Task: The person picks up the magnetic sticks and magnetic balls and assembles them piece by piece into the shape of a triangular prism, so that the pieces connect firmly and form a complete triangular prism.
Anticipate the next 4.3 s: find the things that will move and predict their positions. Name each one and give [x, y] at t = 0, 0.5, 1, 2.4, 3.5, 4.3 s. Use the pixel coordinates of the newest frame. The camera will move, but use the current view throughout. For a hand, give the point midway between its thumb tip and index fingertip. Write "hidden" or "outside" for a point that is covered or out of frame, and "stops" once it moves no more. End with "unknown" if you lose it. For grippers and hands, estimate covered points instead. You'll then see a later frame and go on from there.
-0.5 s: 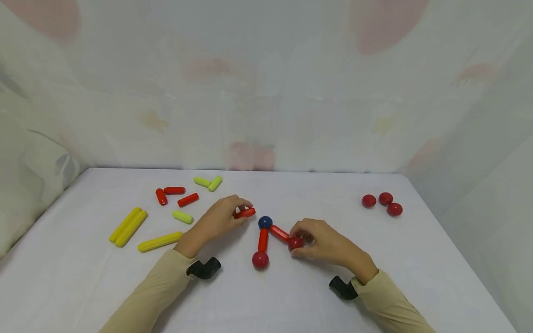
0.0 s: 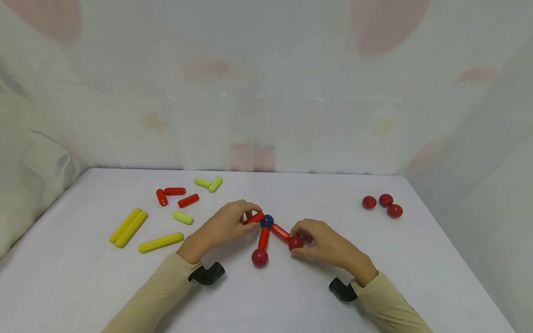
short red magnetic stick: [254, 218] [261, 226] [267, 234] [276, 250] [271, 247] [270, 247]
left hand: [253, 221] [259, 227] [265, 236] [273, 256] [252, 248] [227, 226]

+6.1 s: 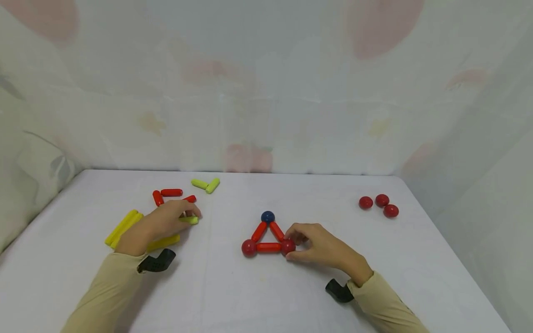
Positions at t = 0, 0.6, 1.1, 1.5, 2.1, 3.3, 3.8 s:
short lime-green magnetic stick: [190, 220] [206, 222] [216, 223] [226, 224] [239, 230] [248, 235] [248, 235]
left hand: [190, 224] [204, 225] [214, 226] [224, 228] [235, 232] [244, 237] [245, 236]

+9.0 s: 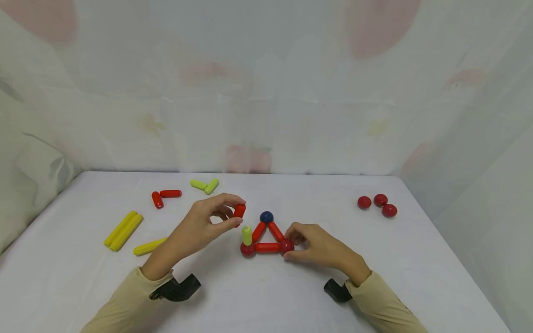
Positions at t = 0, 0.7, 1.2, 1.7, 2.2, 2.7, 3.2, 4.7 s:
short red magnetic stick: [239, 214] [255, 228] [272, 243] [286, 242] [287, 239] [287, 235] [287, 236] [291, 237]
left hand: [236, 215] [254, 230] [271, 247] [285, 246] [286, 239] [285, 234] [259, 228] [249, 251]
right hand: [278, 250] [278, 251] [278, 251] [279, 251] [278, 250] [277, 247] [280, 251] [296, 231]

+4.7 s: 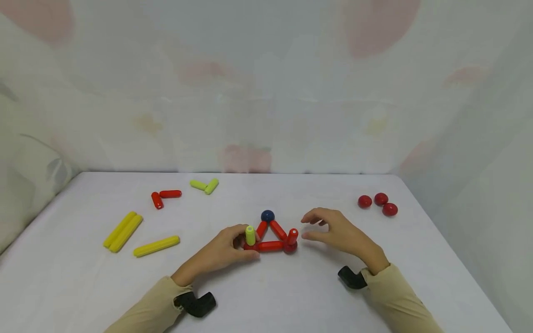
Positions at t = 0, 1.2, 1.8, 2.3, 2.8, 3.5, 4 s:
red magnetic ball: [365, 201] [365, 201] [359, 203] [348, 200] [330, 201] [316, 201] [307, 203]
right hand: [298, 230] [348, 200] [348, 205] [338, 204] [321, 205] [307, 206] [297, 209]

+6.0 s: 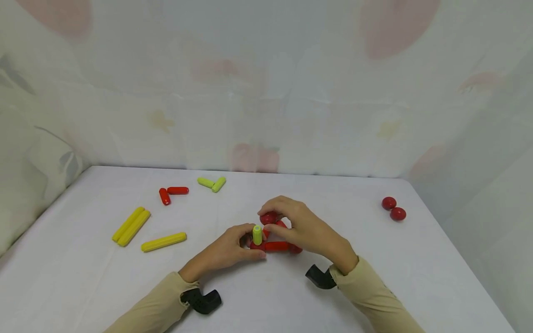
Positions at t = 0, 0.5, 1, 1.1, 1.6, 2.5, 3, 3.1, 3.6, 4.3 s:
red magnetic ball: [268, 217] [258, 222] stops
right hand: [257, 225] [248, 229] [256, 228] [261, 228] [286, 226] [326, 205] [340, 201] [344, 200] [358, 199] [376, 204]

